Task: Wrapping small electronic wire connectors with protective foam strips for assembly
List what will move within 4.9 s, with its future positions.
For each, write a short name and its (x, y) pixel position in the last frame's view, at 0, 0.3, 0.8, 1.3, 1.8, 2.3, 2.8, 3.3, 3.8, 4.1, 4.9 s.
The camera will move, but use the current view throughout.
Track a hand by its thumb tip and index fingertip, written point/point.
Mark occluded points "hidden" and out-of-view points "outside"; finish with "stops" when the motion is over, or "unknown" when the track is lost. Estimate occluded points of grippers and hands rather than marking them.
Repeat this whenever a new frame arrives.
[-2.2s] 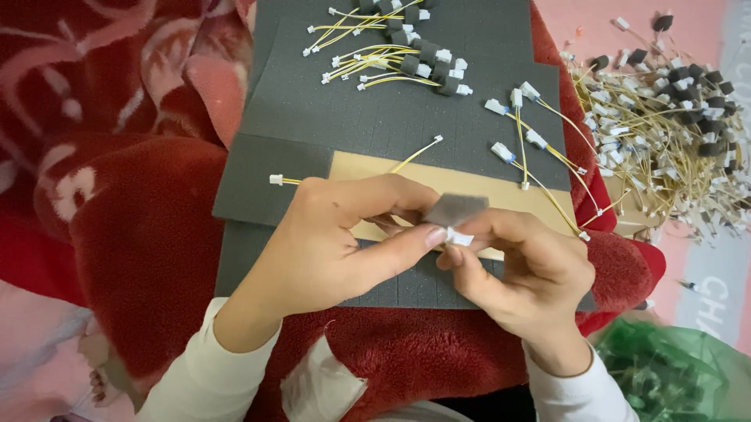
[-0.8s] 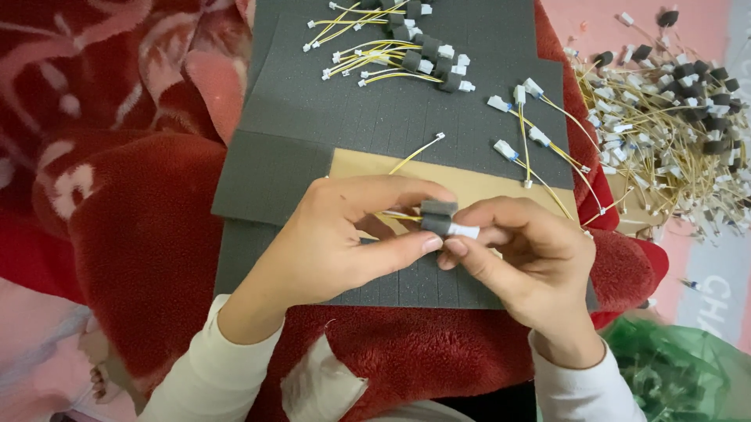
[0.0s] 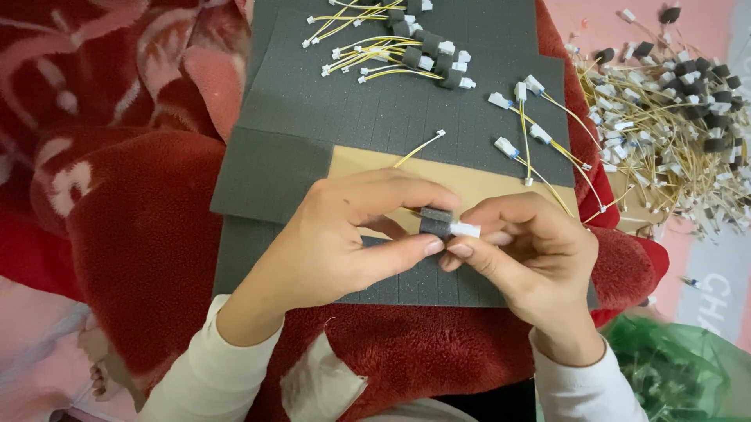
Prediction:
yellow wire with white connectors: (460, 229) (460, 233) (410, 224) (406, 228) (396, 231) (423, 75) (382, 81) stops
dark gray foam strip: (435, 223) (434, 225) (438, 227) (439, 229) (443, 240) (443, 74) (414, 86) stops
yellow wire with white connectors: (402, 161) (402, 161) (402, 161) (402, 161) (402, 161) (402, 161) (391, 173) (447, 208) (454, 132) (446, 188) (542, 188)
dark gray foam strip: hidden hidden hidden hidden hidden hidden hidden (312, 191) (249, 176) (294, 209) (392, 230)
left hand: (431, 249)/(454, 208) (431, 251)/(453, 210) (435, 258)/(456, 208) (440, 262)/(454, 212) (441, 258)/(430, 247) (430, 91)/(435, 74) (329, 207)/(319, 173) (306, 233)/(312, 197) (196, 209)/(191, 158) (232, 243)/(254, 216) (380, 229)/(398, 224)
right hand: (460, 247)/(474, 223) (460, 251)/(474, 226) (463, 246)/(481, 224) (468, 242)/(480, 229) (463, 246)/(458, 232) (387, 216)/(358, 198) (419, 211)/(393, 157) (449, 167)/(454, 113) (452, 154)/(457, 145) (451, 159)/(434, 144) (468, 211)/(457, 180)

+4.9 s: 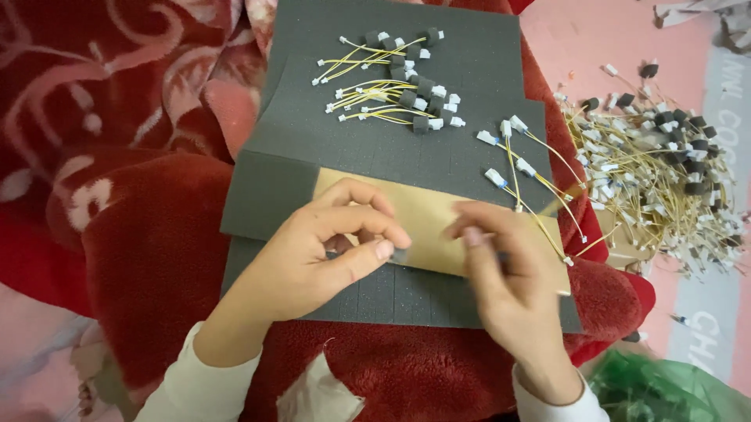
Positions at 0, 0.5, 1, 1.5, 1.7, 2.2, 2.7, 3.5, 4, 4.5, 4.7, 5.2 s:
yellow wire with white connectors: (534, 219) (483, 199) (448, 200) (503, 212) (429, 191) (417, 188) (413, 191) (414, 193) (415, 190) (391, 177) (408, 181) (413, 188)
dark gray foam strip: (397, 253) (413, 269) (447, 243) (432, 275) (430, 264) (430, 265) (425, 269) (422, 271) (448, 221) (446, 220) (445, 220) (457, 202)
left hand: (385, 252)/(402, 248) (406, 256)/(423, 236) (452, 259)/(429, 230) (445, 260)/(429, 277) (445, 237)/(430, 260) (450, 236)/(450, 251) (450, 234)/(449, 252) (449, 236)/(450, 251) (447, 232)/(431, 254) (436, 231)/(428, 241) (441, 238)/(431, 236) (420, 245)/(421, 237)
right hand: (468, 237)/(458, 208) (507, 245)/(503, 215) (499, 224)/(500, 197) (501, 228)/(514, 204) (503, 233)/(495, 209) (469, 251)/(490, 229) (465, 254)/(484, 236) (464, 257)/(484, 239) (466, 253)/(478, 235) (432, 257)/(437, 252) (460, 246)/(487, 234) (458, 259)/(463, 252)

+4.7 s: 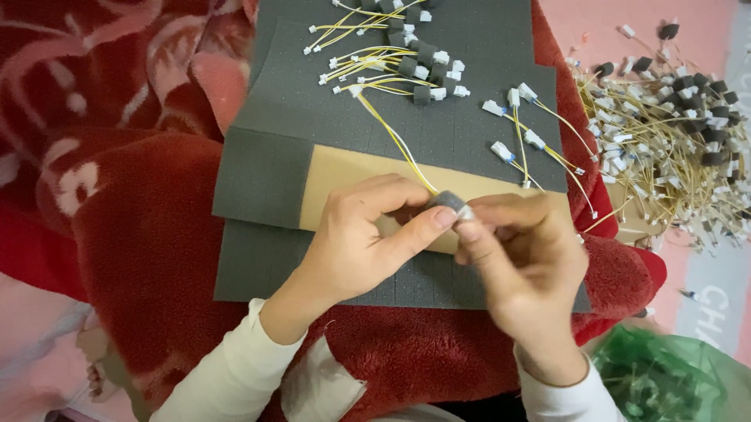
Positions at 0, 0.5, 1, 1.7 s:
yellow wire with white connectors: (410, 159) (413, 168) (424, 239) (457, 247)
dark gray foam strip: (448, 203) (461, 183) (452, 183) (448, 196)
left hand: (444, 222)/(433, 220) (422, 229)/(423, 221) (434, 216)/(442, 153) (438, 249)/(452, 112)
right hand: (463, 230)/(492, 217) (461, 243)/(467, 236) (445, 258)/(450, 255) (457, 263)/(468, 246)

